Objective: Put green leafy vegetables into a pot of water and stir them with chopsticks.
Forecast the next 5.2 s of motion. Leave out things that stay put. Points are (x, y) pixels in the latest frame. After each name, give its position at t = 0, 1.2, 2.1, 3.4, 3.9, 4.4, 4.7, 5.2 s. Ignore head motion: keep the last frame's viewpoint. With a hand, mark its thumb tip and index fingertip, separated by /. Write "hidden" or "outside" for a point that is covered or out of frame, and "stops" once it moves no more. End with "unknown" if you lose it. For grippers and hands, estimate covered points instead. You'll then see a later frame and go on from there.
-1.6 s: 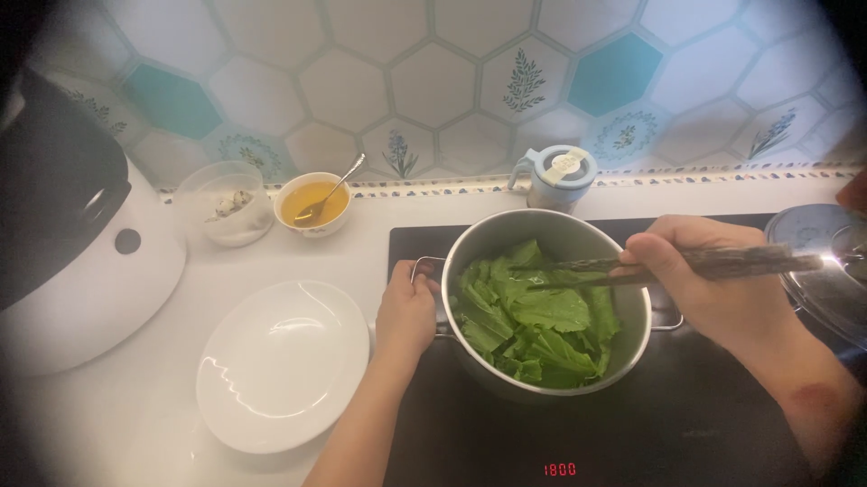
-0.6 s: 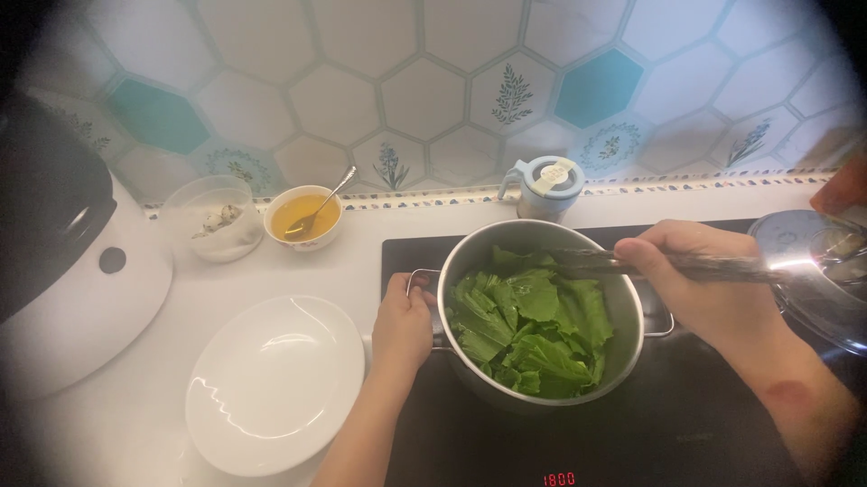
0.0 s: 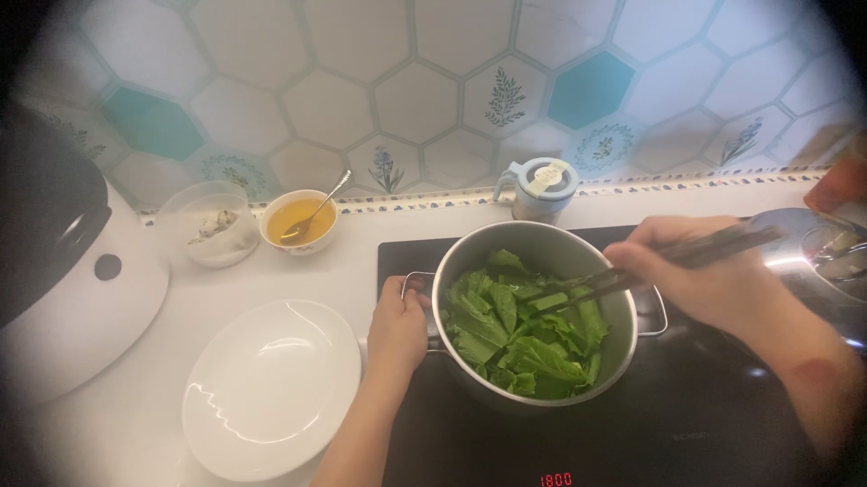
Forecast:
pair of dark chopsticks: (643, 268) (608, 270) (586, 256) (566, 302) (587, 269) (596, 270) (597, 275) (609, 262)
right hand: (618, 245)/(618, 251) (566, 281)/(572, 274) (565, 252)/(578, 253) (538, 299)/(546, 302) (560, 257)/(565, 261) (567, 253)/(578, 258) (558, 273)/(572, 281) (587, 236)/(592, 251)

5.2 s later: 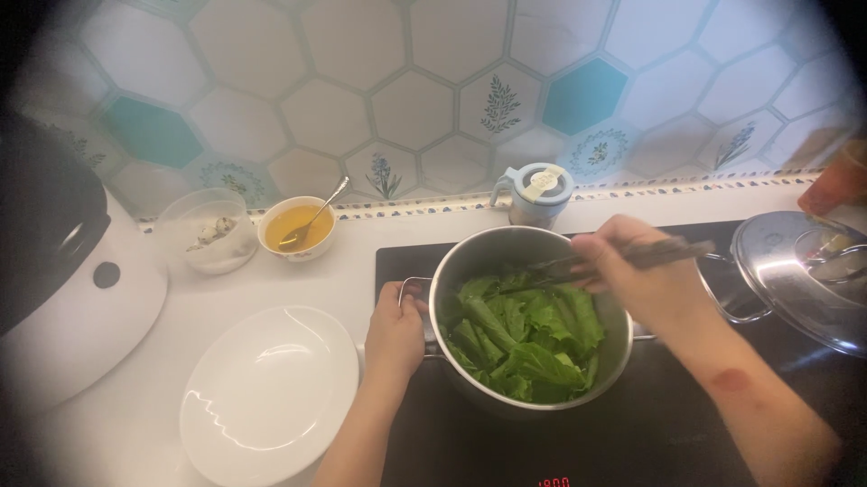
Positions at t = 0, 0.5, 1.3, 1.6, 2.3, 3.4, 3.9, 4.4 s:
pair of dark chopsticks: (603, 266) (587, 284) (635, 276) (618, 284) (637, 275) (564, 322) (628, 267) (624, 298)
right hand: (580, 242)/(586, 256) (550, 265)/(568, 278) (597, 228)/(609, 260) (575, 250)/(588, 286) (632, 261)/(631, 269) (543, 328)/(547, 324) (616, 244)/(614, 259) (610, 275)/(609, 289)

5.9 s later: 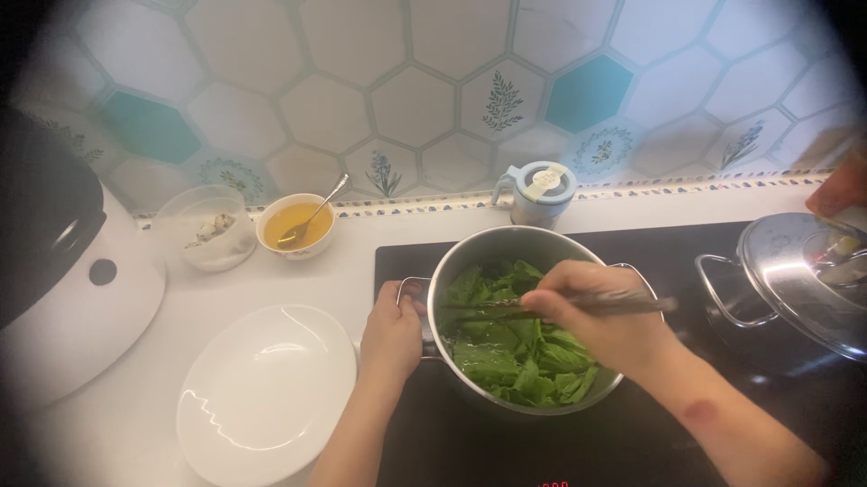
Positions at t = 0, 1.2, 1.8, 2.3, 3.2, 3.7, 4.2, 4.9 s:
pair of dark chopsticks: (558, 307) (614, 286) (647, 277) (602, 328) (639, 284) (625, 257) (575, 288) (626, 260)
right hand: (532, 304)/(536, 302) (568, 288)/(576, 295) (638, 245)/(626, 258) (577, 311)/(587, 316) (624, 266)/(621, 290) (607, 228)/(624, 255) (533, 298)/(547, 288) (592, 233)/(591, 255)

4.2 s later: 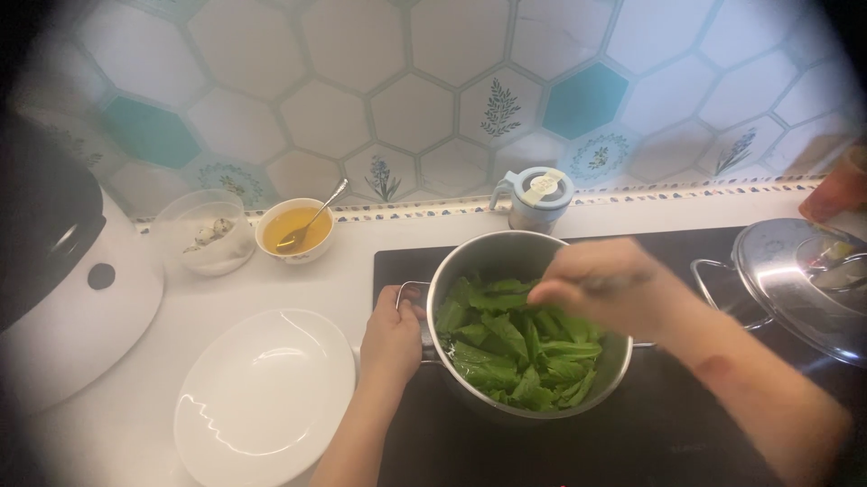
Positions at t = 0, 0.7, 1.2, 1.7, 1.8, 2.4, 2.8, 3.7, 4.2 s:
pair of dark chopsticks: (576, 291) (626, 264) (634, 276) (643, 289) (667, 266) (639, 295) (665, 274) (618, 297) (639, 306)
right hand: (534, 301)/(547, 291) (592, 237)/(590, 259) (596, 264)/(595, 269) (608, 260)/(611, 282) (633, 239)/(628, 252) (599, 275)/(621, 291) (638, 260)/(637, 261) (593, 306)/(593, 301) (611, 305)/(612, 304)

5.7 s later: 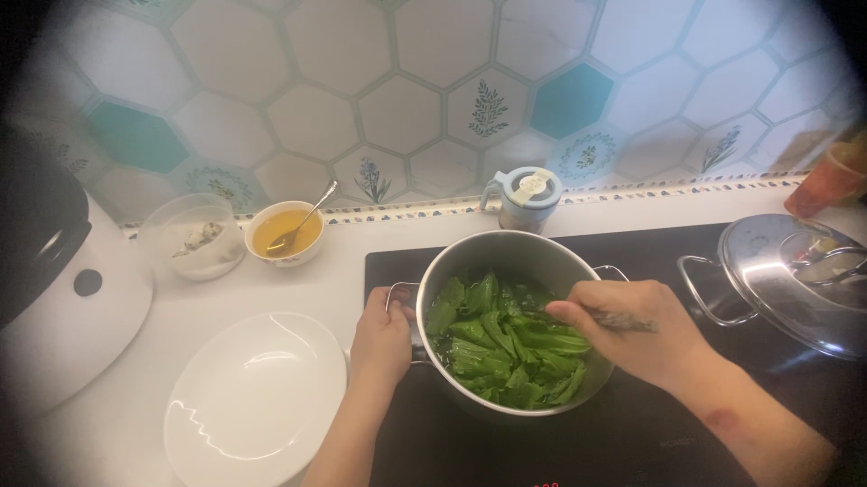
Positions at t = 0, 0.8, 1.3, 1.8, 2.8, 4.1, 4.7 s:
pair of dark chopsticks: (593, 317) (645, 261) (631, 273) (597, 302) (569, 304) (583, 319) (541, 332)
right hand: (559, 307)/(573, 308) (604, 219)/(623, 252) (595, 239)/(615, 266) (574, 321)/(575, 316) (555, 302)/(557, 303) (560, 323)/(569, 320) (515, 335)/(527, 329)

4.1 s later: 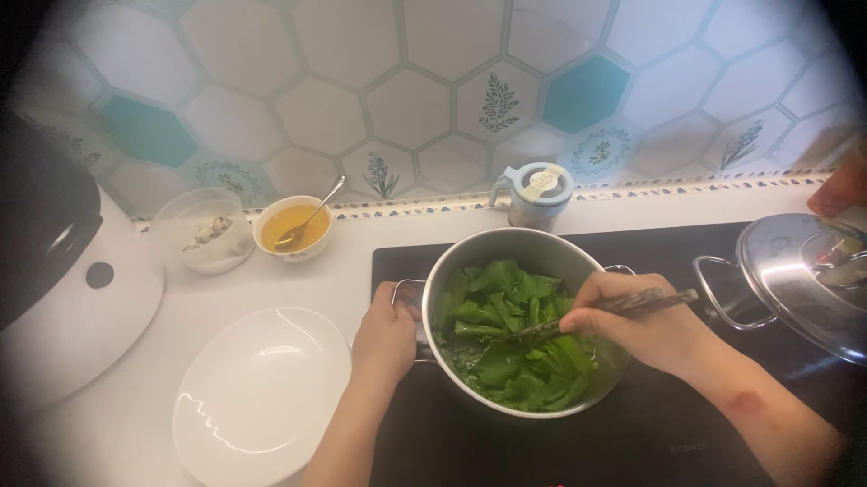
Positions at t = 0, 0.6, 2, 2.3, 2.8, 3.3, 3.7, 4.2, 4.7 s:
pair of dark chopsticks: (589, 319) (545, 333) (623, 273) (571, 307) (589, 291) (617, 275) (662, 255) (634, 282) (632, 302)
right hand: (565, 323)/(575, 321) (518, 335)/(531, 329) (593, 254)/(597, 265) (540, 297)/(553, 298) (563, 268)/(574, 281) (588, 239)/(603, 260) (642, 229)/(643, 244) (605, 272)/(619, 280) (596, 285)/(608, 298)

